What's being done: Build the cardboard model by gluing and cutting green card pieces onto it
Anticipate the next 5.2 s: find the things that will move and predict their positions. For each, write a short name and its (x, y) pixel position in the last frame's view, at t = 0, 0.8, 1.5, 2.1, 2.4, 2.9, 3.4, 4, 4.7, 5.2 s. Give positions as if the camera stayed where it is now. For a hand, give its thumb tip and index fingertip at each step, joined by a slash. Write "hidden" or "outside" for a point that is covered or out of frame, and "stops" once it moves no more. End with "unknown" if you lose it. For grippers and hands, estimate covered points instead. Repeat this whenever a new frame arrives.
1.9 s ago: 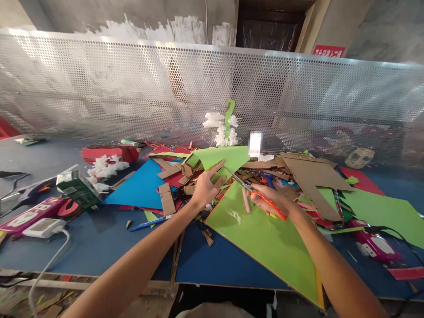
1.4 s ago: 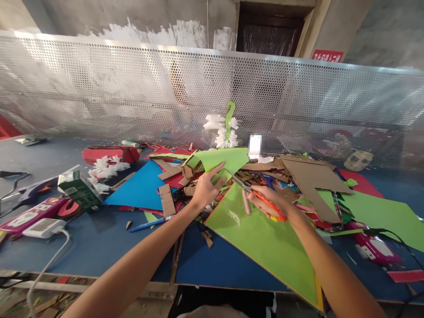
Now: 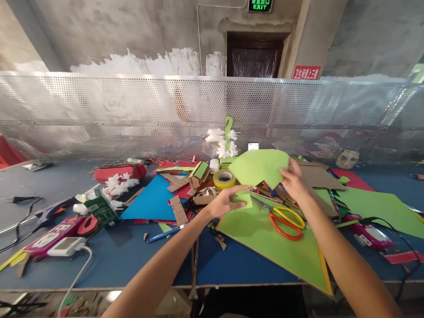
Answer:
large notched green card sheet: (261, 166) (295, 176) (303, 178) stops
small green card piece: (243, 200) (240, 193) (250, 192) (250, 191) (250, 193) (251, 193) (252, 193) (253, 187) (244, 188) (242, 185)
green-covered cardboard model with long tail: (196, 173) (196, 173) (196, 173) (201, 171) (201, 173) (201, 172) (206, 171) (232, 183) (234, 186) (230, 183)
left hand: (247, 205)/(251, 188) (243, 191)/(237, 192) unknown
right hand: (279, 169)/(283, 157) (296, 167)/(298, 161) (250, 192)/(256, 196) (251, 191)/(259, 195) (251, 192)/(259, 196) (252, 192)/(260, 196) (253, 192)/(260, 195) (254, 189)/(258, 187) (245, 188)/(252, 186) (247, 184)/(252, 183)

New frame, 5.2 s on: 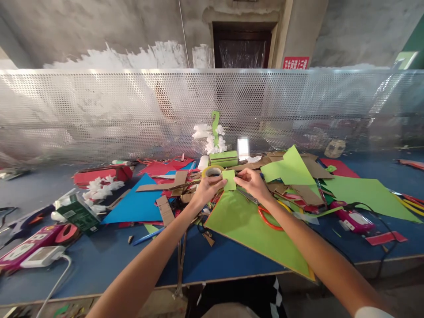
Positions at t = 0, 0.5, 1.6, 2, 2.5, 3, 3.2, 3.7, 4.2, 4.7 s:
small green card piece: (229, 180) (228, 179) (227, 181) (224, 177) (221, 175) (220, 174) stops
pink pen: (239, 179) (239, 179) (239, 179) (239, 179) (239, 179) (239, 167) (240, 162) (232, 177) (226, 179) (229, 177)
green-covered cardboard model with long tail: (213, 179) (208, 177) (203, 179) (201, 175) (198, 174) (190, 174) stops
left hand: (228, 180)/(230, 183) (227, 180)/(230, 180) (230, 180)/(229, 182) (226, 178)/(223, 184) (222, 176)/(219, 182) stops
right hand: (232, 179)/(238, 178) (233, 179)/(238, 178) (232, 180)/(237, 179) (255, 162)/(258, 166) (246, 182)/(245, 181) (237, 180)/(233, 178) (242, 164)/(239, 163) (232, 180)/(228, 178) (228, 181)/(222, 180) (229, 179)/(225, 177)

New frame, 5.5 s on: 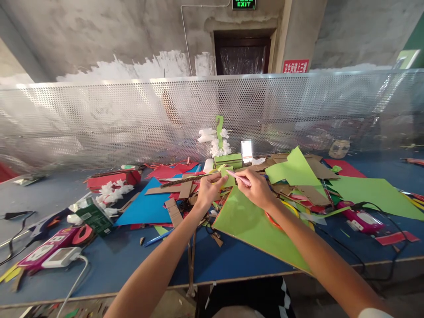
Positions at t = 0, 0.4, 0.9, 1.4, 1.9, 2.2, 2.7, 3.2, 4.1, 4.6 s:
pink pen: (238, 178) (247, 169) (243, 169) (247, 171) (251, 172) (244, 184) (240, 188) (244, 183) (234, 188) (231, 189)
right hand: (239, 178)/(235, 177) (245, 170)/(242, 168) (244, 171)/(240, 169) (245, 171)/(243, 171) (250, 173)/(248, 172) (241, 185)/(241, 186) (239, 187)/(238, 189) (240, 185)/(239, 186) (232, 188)/(230, 189) (229, 190)/(226, 189)

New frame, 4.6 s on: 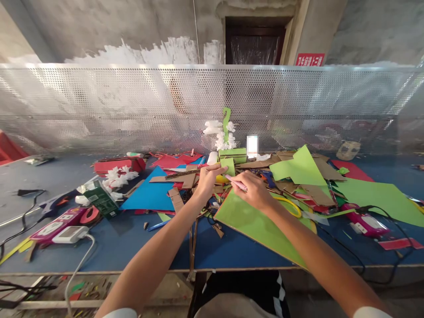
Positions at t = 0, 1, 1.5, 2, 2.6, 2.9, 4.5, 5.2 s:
small green card piece: (228, 167) (228, 168) (228, 169) (228, 168) (227, 168) (228, 169) (204, 162) (196, 169)
pink pen: (236, 182) (241, 185) (244, 184) (236, 183) (237, 185) (234, 183) (252, 192) (252, 192)
green-covered cardboard model with long tail: (200, 171) (200, 171) (200, 171) (200, 171) (200, 172) (200, 171) (202, 156) (201, 164)
left hand: (230, 167)/(223, 173) (230, 168)/(224, 175) (230, 167)/(227, 172) (231, 168)/(226, 175) (229, 168)/(224, 176) (230, 167)/(223, 177) (206, 164)/(206, 164) (197, 169)/(192, 170)
right hand: (234, 184)/(230, 182) (238, 183)/(239, 190) (242, 183)/(244, 189) (235, 184)/(230, 185) (235, 184)/(235, 191) (233, 184)/(230, 185) (254, 184)/(244, 186) (272, 175)/(268, 175)

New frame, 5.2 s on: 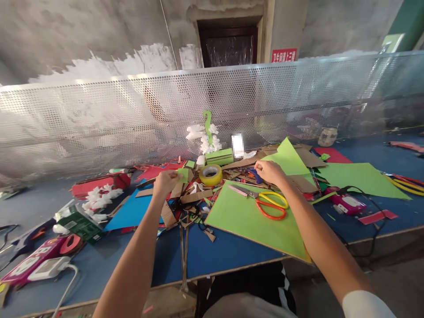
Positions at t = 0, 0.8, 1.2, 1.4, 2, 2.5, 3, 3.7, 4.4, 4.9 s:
orange and yellow scissors: (266, 202) (266, 202) (266, 202) (266, 202) (266, 202) (266, 202) (266, 202) (264, 202) (237, 183) (230, 185)
small green card piece: (182, 176) (215, 180) (217, 181) (217, 182) (217, 183) (217, 183) (217, 183) (216, 180) (210, 177) (210, 176)
left hand: (184, 176)/(179, 177) (218, 181)/(210, 184) (219, 182)/(211, 185) (219, 183)/(212, 185) (219, 183)/(212, 185) (219, 183)/(212, 186) (218, 182)/(210, 186) (219, 181)/(215, 183) (213, 173)/(214, 173) (212, 171)/(213, 176)
right hand: (258, 171)/(255, 172) (253, 177)/(253, 180) (251, 167)/(253, 173) (251, 162)/(255, 173) (245, 173)/(246, 180) (243, 170)/(250, 179) (252, 177)/(240, 171) (264, 205)/(260, 194) (245, 188)/(246, 180) unknown

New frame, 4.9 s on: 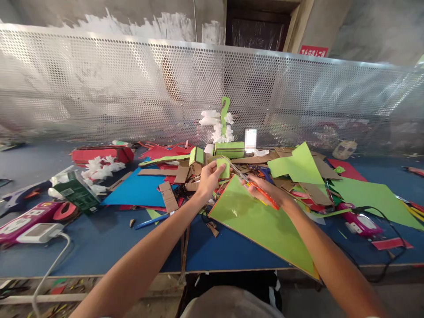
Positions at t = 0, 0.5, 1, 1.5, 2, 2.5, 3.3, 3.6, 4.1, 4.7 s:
orange and yellow scissors: (261, 184) (257, 186) (253, 188) (257, 179) (258, 178) (257, 184) (256, 186) (256, 186) (256, 184) (256, 180)
small green card piece: (223, 168) (225, 169) (225, 170) (235, 179) (239, 177) (223, 164) (222, 164) (222, 164) (223, 167) (238, 178)
left hand: (227, 163)/(225, 168) (230, 165)/(229, 171) (230, 165)/(229, 170) (243, 182)/(236, 183) (245, 180)/(239, 179) (229, 164)/(227, 165) (229, 164)/(228, 167) (229, 164)/(227, 167) (231, 166)/(228, 170) (244, 182)/(239, 183)

